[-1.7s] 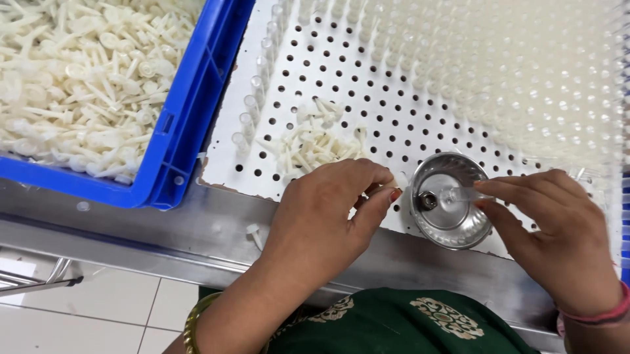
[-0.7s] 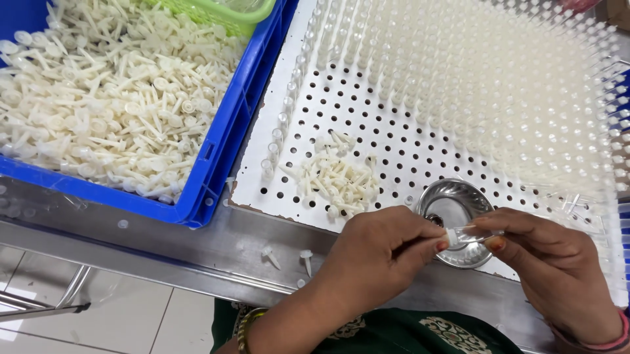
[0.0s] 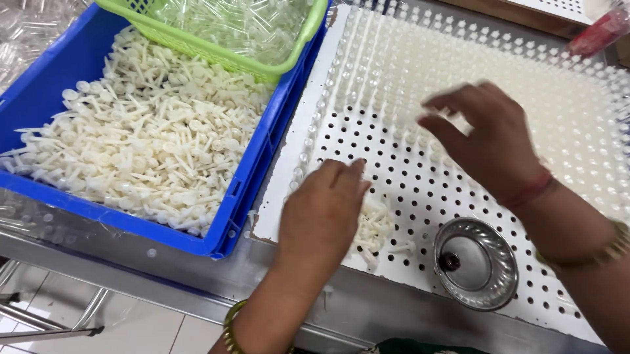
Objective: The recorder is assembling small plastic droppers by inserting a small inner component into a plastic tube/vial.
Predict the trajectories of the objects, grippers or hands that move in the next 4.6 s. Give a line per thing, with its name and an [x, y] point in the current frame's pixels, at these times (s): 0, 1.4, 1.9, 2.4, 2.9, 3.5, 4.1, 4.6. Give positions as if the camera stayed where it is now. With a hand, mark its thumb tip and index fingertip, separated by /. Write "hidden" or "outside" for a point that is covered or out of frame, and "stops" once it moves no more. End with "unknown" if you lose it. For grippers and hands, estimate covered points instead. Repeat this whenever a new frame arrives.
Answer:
clear plastic tube: hidden hidden hidden [549, 265] [482, 254] [464, 255] [482, 270] [449, 233]
white plastic dropper insert: hidden hidden hidden hidden [424, 269] [421, 256] [461, 281] [436, 237]
left hand: [373, 191]/[367, 169] [331, 178]/[331, 181] [371, 214]/[367, 208] [411, 281]/[410, 276] [420, 278]/[414, 275] [410, 263]/[416, 254] [450, 284]/[453, 274] [417, 256]/[432, 232]
right hand: [421, 127]/[427, 117] [567, 267]/[567, 257] [558, 262]/[558, 234] [541, 274]/[553, 263] [489, 263]/[492, 244] [474, 267]/[481, 250] [511, 277]/[496, 259] [473, 233]/[457, 226]

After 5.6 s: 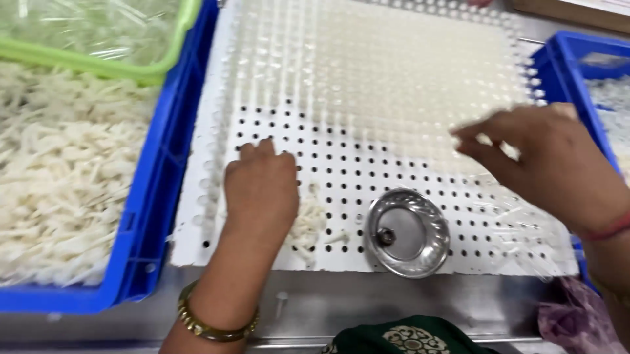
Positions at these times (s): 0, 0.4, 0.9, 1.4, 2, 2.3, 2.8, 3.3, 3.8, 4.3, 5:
clear plastic tube: hidden hidden hidden [415, 226] [411, 232] [433, 222] [419, 233] hidden hidden hidden hidden
white plastic dropper insert: hidden hidden hidden hidden [358, 253] [383, 258] [394, 253] hidden hidden hidden hidden
left hand: [285, 177]/[286, 175] [313, 168]/[306, 159] [344, 274]/[346, 272] [357, 269]/[352, 262] [350, 261]/[352, 250] [373, 264]/[374, 254] [380, 270]/[389, 252] [285, 176]/[278, 146] [274, 181]/[276, 183] [292, 176]/[282, 176] [349, 267]/[350, 264]
right hand: [458, 151]/[457, 137] [481, 214]/[471, 194] [482, 230]/[488, 215] [426, 234]/[427, 218] [416, 241]/[419, 227] [450, 225]/[446, 215] [442, 226]/[426, 220] [326, 102]/[334, 87] [365, 123]/[372, 109] [517, 269]/[505, 252] [495, 257]/[499, 240]

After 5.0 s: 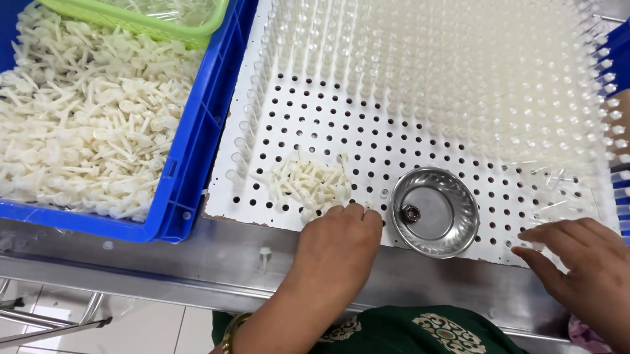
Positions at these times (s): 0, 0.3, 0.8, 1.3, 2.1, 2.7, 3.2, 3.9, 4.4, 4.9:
clear plastic tube: [532, 245] [528, 220] [443, 206] [444, 204] [425, 197] [410, 189] hidden hidden hidden hidden
white plastic dropper insert: hidden hidden [360, 214] [392, 221] [397, 204] [388, 193] hidden hidden hidden hidden
left hand: [361, 240]/[362, 237] [359, 223]/[357, 222] [354, 225]/[352, 218] [383, 231]/[385, 221] [382, 215]/[382, 209] [374, 197]/[373, 194] [316, 140]/[317, 128] [345, 154]/[336, 155] [359, 180]/[359, 162] [363, 248]/[370, 234]
right hand: [519, 250]/[525, 233] [526, 235]/[527, 210] [450, 217]/[450, 196] [462, 206]/[455, 196] [445, 183]/[426, 189] [422, 201]/[423, 174] [408, 112]/[414, 100] [487, 145]/[495, 137] [537, 242]/[538, 223] [516, 235]/[523, 216]

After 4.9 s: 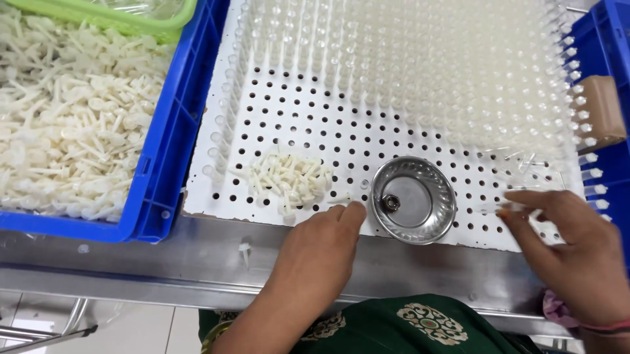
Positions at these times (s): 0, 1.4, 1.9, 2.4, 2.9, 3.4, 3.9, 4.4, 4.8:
clear plastic tube: [497, 206] [441, 216] [433, 230] [402, 165] hidden hidden hidden hidden hidden
left hand: [349, 236]/[355, 223] [389, 234]/[399, 235] [396, 242]/[400, 230] [372, 199]/[369, 177] [341, 198]/[343, 198] [334, 202]/[336, 197] [340, 208]/[339, 198] [355, 212]/[353, 202] [362, 224]/[361, 212]
right hand: [497, 218]/[502, 200] [447, 225]/[438, 207] [439, 238]/[428, 220] [412, 167]/[404, 162] [378, 114]/[387, 106] [365, 125]/[371, 109] [518, 174]/[516, 160] [490, 173]/[492, 157] [438, 201]/[430, 189]

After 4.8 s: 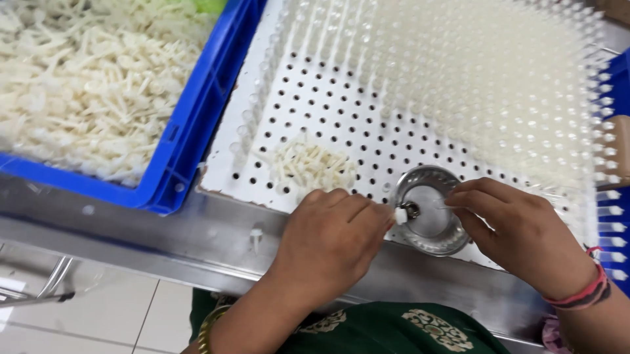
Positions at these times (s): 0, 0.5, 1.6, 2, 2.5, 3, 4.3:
clear plastic tube: [445, 206] [430, 210] [429, 201] hidden hidden hidden hidden
white plastic dropper insert: [399, 215] [382, 213] [413, 203] hidden hidden hidden hidden
clear plastic tube: hidden hidden hidden hidden [561, 212] [532, 208] [437, 213]
left hand: [385, 229]/[387, 216] [374, 226]/[370, 215] [391, 215]/[402, 198] [357, 161]/[362, 151] [369, 193]/[361, 178] [409, 213]/[382, 192] [374, 229]/[373, 221]
right hand: [458, 216]/[453, 203] [448, 226]/[438, 210] [454, 191]/[438, 188] [425, 118]/[432, 109] [558, 214]/[570, 206] [547, 221]/[547, 206] [452, 226]/[446, 213]

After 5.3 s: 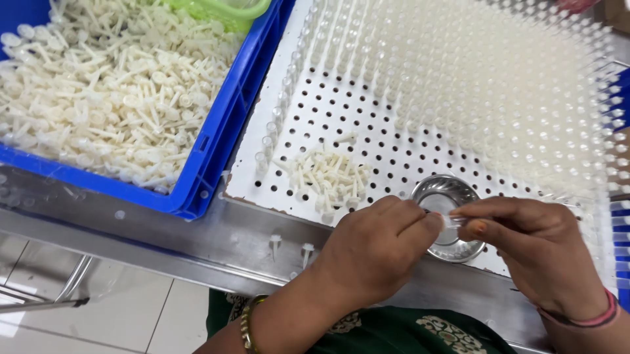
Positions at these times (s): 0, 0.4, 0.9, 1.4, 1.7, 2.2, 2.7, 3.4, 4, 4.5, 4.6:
clear plastic tube: hidden hidden hidden hidden [544, 235] [453, 218] [443, 217] [474, 219] [459, 209] hidden hidden
white plastic dropper insert: hidden hidden hidden hidden [379, 194] [400, 232] [402, 232] [431, 231] [453, 207] hidden hidden
left hand: [420, 236]/[436, 219] [375, 186]/[375, 157] [338, 140]/[341, 142] [375, 155]/[370, 152] [373, 201]/[368, 195] [398, 239]/[390, 234] [399, 241]/[390, 234] [422, 239]/[421, 234] [434, 226]/[446, 213] [369, 156]/[366, 147] [369, 167]/[361, 162]
right hand: [481, 226]/[468, 211] [427, 144]/[424, 137] [460, 100]/[461, 88] [563, 244]/[561, 231] [540, 245]/[548, 233] [464, 232]/[453, 212] [464, 226]/[455, 208] [488, 231]/[479, 212] [481, 212]/[465, 202] [456, 136]/[469, 127] [475, 140]/[486, 127]

